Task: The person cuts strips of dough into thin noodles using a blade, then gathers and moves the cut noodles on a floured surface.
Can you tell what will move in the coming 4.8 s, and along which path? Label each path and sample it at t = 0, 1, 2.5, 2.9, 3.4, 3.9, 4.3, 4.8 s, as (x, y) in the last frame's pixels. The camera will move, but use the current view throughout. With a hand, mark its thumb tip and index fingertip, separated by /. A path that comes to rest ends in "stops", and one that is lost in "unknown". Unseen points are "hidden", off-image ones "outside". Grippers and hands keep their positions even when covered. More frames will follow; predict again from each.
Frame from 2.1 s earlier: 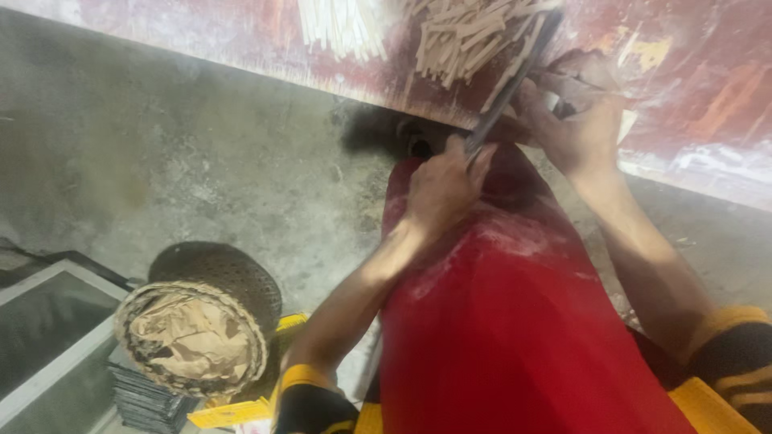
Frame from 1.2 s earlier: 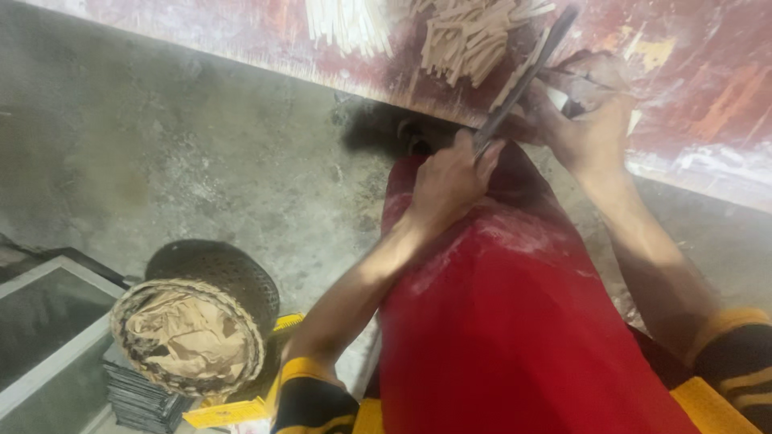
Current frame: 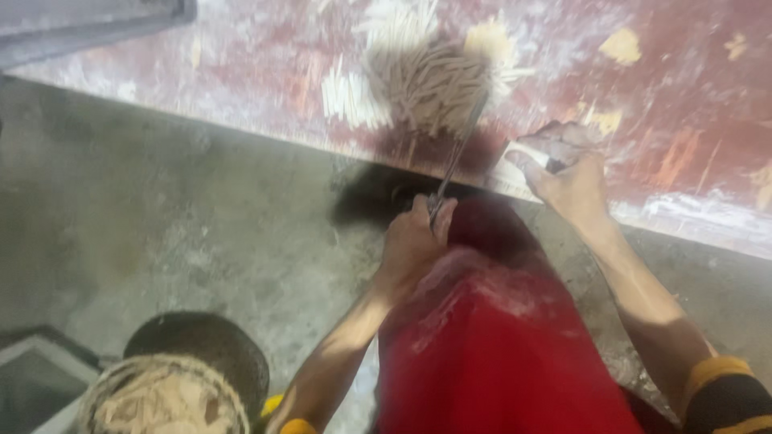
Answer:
steel cleaver: (462, 145) (484, 169) (486, 178) (502, 146) (491, 166) (488, 165) (486, 170) (464, 170)
left hand: (452, 211)/(433, 217) (468, 228)/(444, 236) (473, 231)/(452, 236) (491, 202)/(467, 209) (479, 226)/(455, 233) (473, 220)/(452, 222) (476, 228)/(453, 237) (464, 235)/(445, 237)
right hand: (515, 160)/(520, 141) (510, 145)/(510, 140) (513, 156)/(517, 143) (513, 152)/(519, 148) (520, 151)/(519, 140) (511, 154)/(514, 144) (516, 151)/(523, 151) (513, 161)/(514, 140)

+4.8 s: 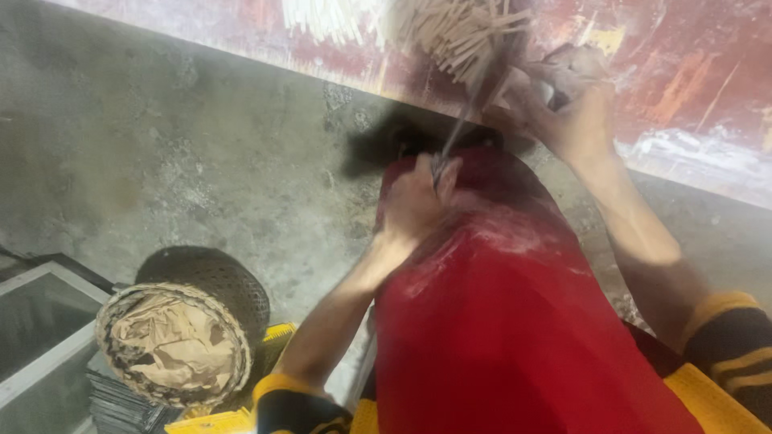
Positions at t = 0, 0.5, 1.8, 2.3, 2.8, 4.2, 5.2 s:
steel cleaver: (466, 108) (502, 81) (436, 73) (205, 1) outside stops
flat slab of dough: (521, 99) (524, 99) (512, 96) (559, 143) (617, 199) stops
pile of cut noodles: (452, 31) (452, 31) (419, 16) outside outside outside outside
left hand: (461, 182)/(441, 185) (486, 146)/(464, 159) (436, 114)/(421, 124) (266, 43)/(239, 25) (381, 30)/(327, 8) outside unknown
right hand: (521, 99)/(525, 74) (524, 84)/(533, 87) (492, 119)/(520, 54) (479, 107)/(552, 19) (474, 74)/(512, 40) outside outside

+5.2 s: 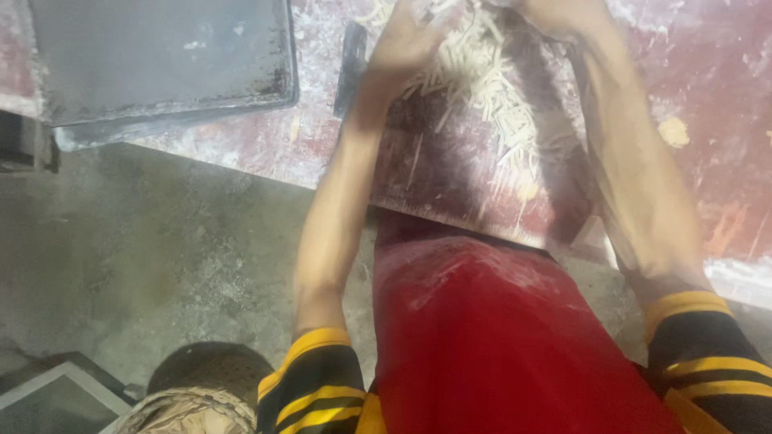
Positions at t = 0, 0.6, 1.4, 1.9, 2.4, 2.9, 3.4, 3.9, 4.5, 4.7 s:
steel cleaver: (349, 78) (349, 78) (349, 78) (349, 78) (349, 78) (389, 114) (370, 122) (436, 170) (518, 215) (527, 212)
flat slab of dough: (591, 241) (591, 241) (591, 241) (591, 241) (591, 241) (591, 241) (627, 250) (544, 198) (547, 207) (559, 209)
pile of cut noodles: (480, 63) (410, 39) (444, 42) (467, 36) (478, 71) (478, 71) (478, 71) hidden hidden hidden
right hand: (476, 24)/(496, 11) (481, 23)/outside (543, 66)/(534, 66) (502, 85)/(497, 84) (579, 87)/(608, 59) (547, 110)/(559, 83) (614, 266)/(634, 222) (529, 218)/(543, 182) (534, 225)/(546, 196) (552, 218)/(564, 193)

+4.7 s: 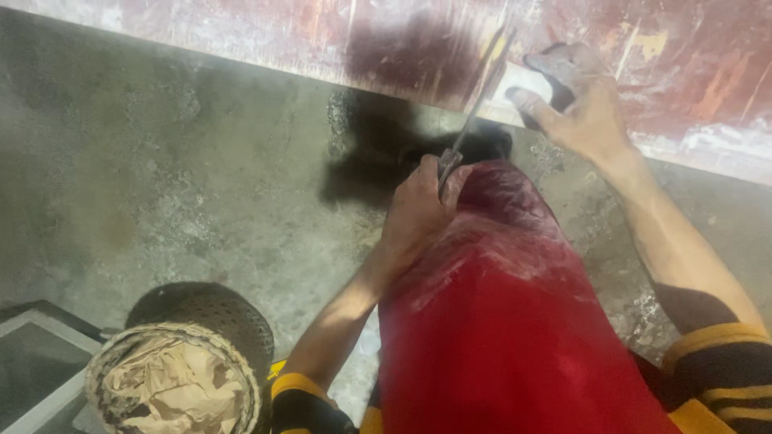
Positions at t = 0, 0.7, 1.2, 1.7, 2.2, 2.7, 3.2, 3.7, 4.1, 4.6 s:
steel cleaver: (476, 102) (498, 82) (489, 95) (480, 114) (489, 103) (488, 106) (482, 120) (491, 106) (468, 112) (508, 83)
flat slab of dough: (521, 92) (521, 66) (510, 59) (508, 71) (504, 71) (505, 73) (509, 73) (510, 70) (504, 65) (513, 68)
left hand: (467, 168)/(448, 167) (486, 142)/(468, 152) (465, 171)/(448, 177) (469, 155)/(451, 158) (476, 156)/(458, 170) (463, 175)/(446, 181) (469, 159)/(452, 164) (477, 158)/(460, 171) (461, 179)/(450, 187) (491, 143)/(469, 156)
right hand: (512, 104)/(530, 65) (512, 74)/(517, 59) (509, 71)/(509, 60) (505, 76)/(510, 58) (515, 74)/(514, 57) (508, 73)/(516, 58) (510, 70)/(512, 55) (522, 75)/(518, 61) (518, 82)/(518, 58) (519, 72)/(518, 60)

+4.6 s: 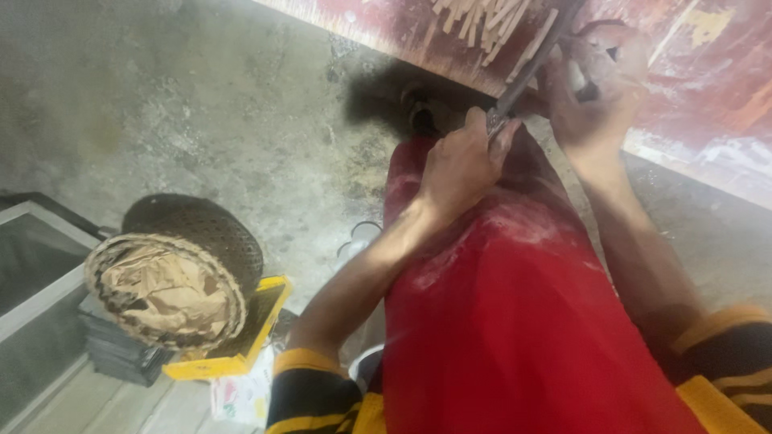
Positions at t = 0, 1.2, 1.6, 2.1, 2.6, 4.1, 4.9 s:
steel cleaver: (532, 66) (508, 91) (524, 70) (518, 84) (508, 99) (534, 72) (535, 79)
left hand: (507, 137)/(480, 147) (477, 169)/(459, 176) (499, 142)/(474, 150) (489, 165)/(464, 171) (493, 148)/(468, 153) (505, 143)/(481, 154) (509, 150)/(481, 156)
right hand: (550, 59)/(553, 46) (546, 68)/(555, 48) (552, 70)/(556, 51) (558, 62)/(559, 45) (557, 53)/(568, 38) (559, 66)/(563, 50) (565, 68)/(571, 48)

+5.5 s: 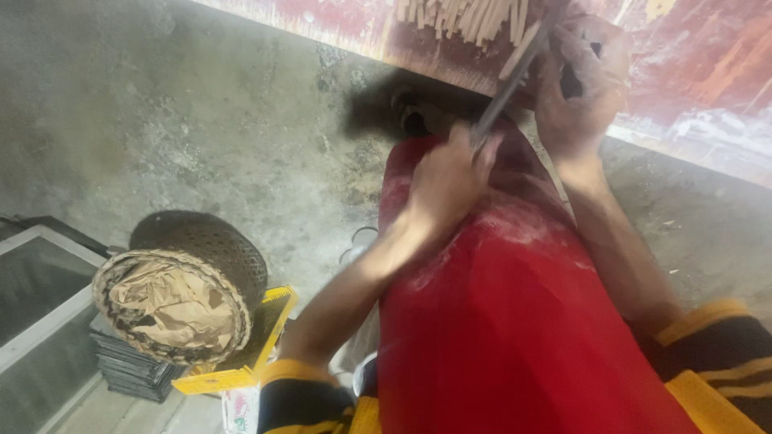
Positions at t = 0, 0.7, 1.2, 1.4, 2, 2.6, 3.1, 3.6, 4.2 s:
steel cleaver: (511, 78) (522, 79) (490, 74) (517, 77) (505, 112) (525, 90) (494, 83) (535, 80) (502, 90)
left hand: (495, 140)/(471, 150) (494, 156)/(468, 165) (474, 155)/(452, 162) (492, 155)/(464, 163) (487, 160)/(463, 162) (501, 150)/(475, 160) (474, 165)/(453, 174) (503, 160)/(474, 166) (478, 168)/(461, 180)
right hand: (550, 51)/(554, 28) (555, 55)/(561, 32) (547, 57)/(559, 37) (556, 61)/(562, 45) (562, 62)/(575, 48) (557, 61)/(570, 52) (559, 66)/(585, 43) (568, 63)/(595, 37) (569, 63)/(611, 33)

